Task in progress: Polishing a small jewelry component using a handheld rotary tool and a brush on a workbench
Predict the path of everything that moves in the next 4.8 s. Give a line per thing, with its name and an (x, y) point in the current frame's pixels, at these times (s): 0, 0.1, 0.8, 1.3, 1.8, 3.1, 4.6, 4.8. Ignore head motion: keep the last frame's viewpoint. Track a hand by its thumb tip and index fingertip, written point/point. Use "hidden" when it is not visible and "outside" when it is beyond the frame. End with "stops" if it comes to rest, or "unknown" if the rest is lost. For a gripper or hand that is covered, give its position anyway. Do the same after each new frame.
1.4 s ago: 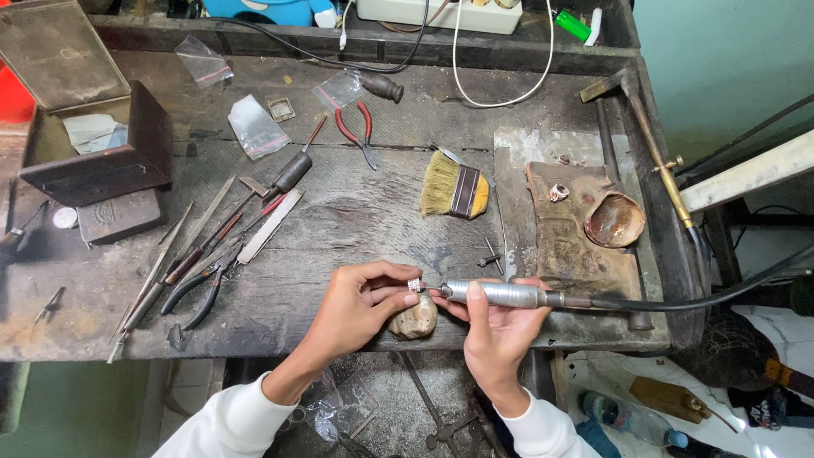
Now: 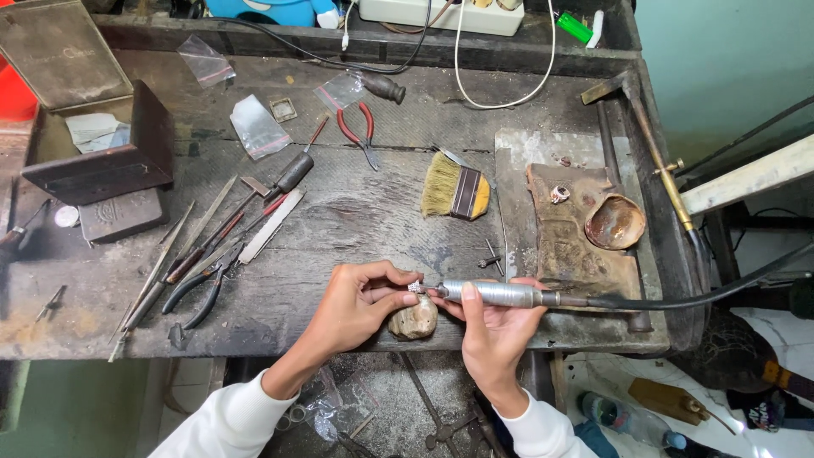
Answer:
left hand: (416, 298)/(409, 293) (415, 298)/(410, 294) (417, 301)/(418, 271) (418, 300)/(417, 285) (418, 300)/(417, 287) (417, 301)/(416, 283) (418, 301)/(414, 291) (417, 300)/(415, 290)

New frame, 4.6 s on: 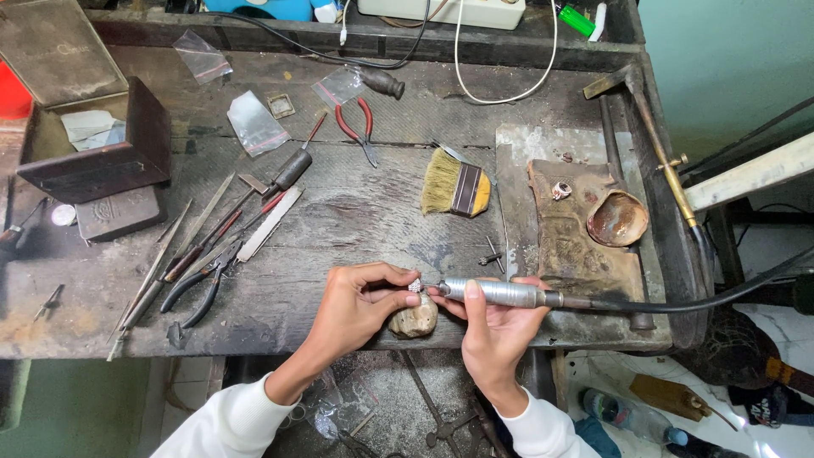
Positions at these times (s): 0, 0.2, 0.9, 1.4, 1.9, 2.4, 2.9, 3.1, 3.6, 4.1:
left hand: (418, 299)/(413, 289) (417, 298)/(414, 288) (418, 298)/(415, 287) (417, 298)/(411, 292) (418, 298)/(410, 291) (418, 299)/(415, 286) (420, 293)/(419, 265) (418, 291)/(418, 274) stops

